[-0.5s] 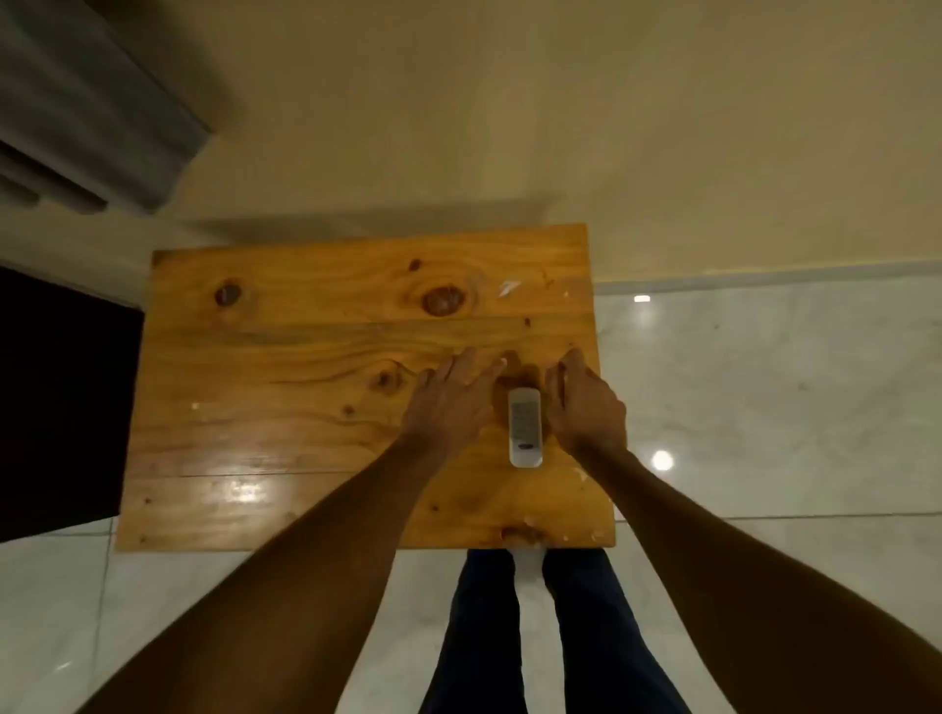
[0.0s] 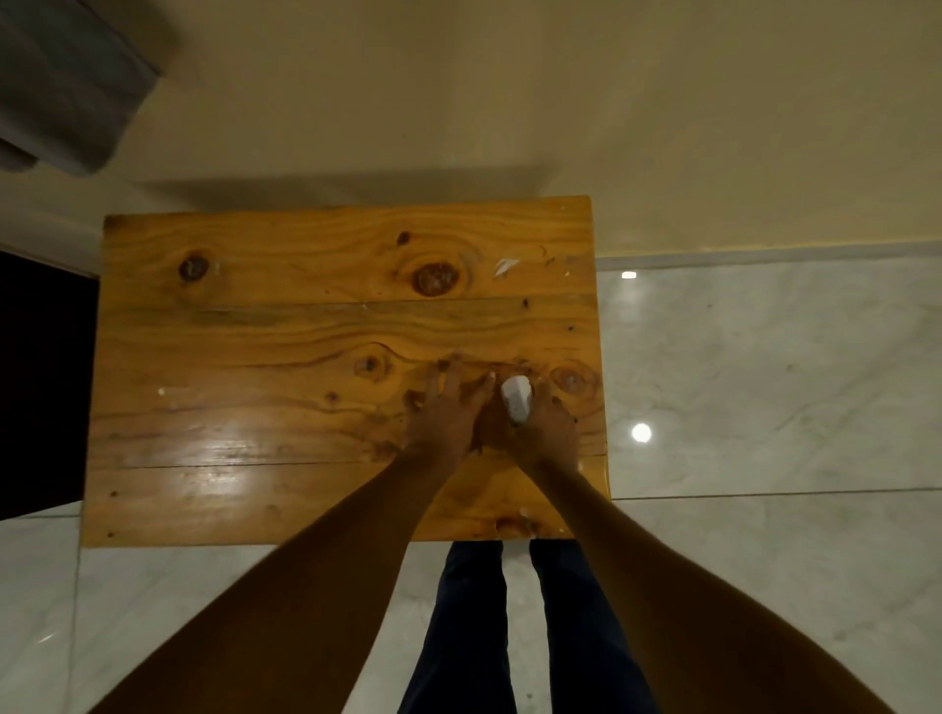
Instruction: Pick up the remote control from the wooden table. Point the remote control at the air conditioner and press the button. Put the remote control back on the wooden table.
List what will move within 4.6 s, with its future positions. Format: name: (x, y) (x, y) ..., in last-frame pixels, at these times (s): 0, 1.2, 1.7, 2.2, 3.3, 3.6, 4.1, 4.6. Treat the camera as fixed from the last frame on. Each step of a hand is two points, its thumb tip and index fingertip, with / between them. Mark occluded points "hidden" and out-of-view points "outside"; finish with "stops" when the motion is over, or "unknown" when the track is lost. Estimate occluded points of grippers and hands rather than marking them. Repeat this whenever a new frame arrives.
white remote control: (518, 403) outside hidden hidden hidden outside (584, 264) (534, 390)
left hand: (476, 448)/(489, 370) outside unknown
right hand: (485, 410)/(529, 389) outside unknown

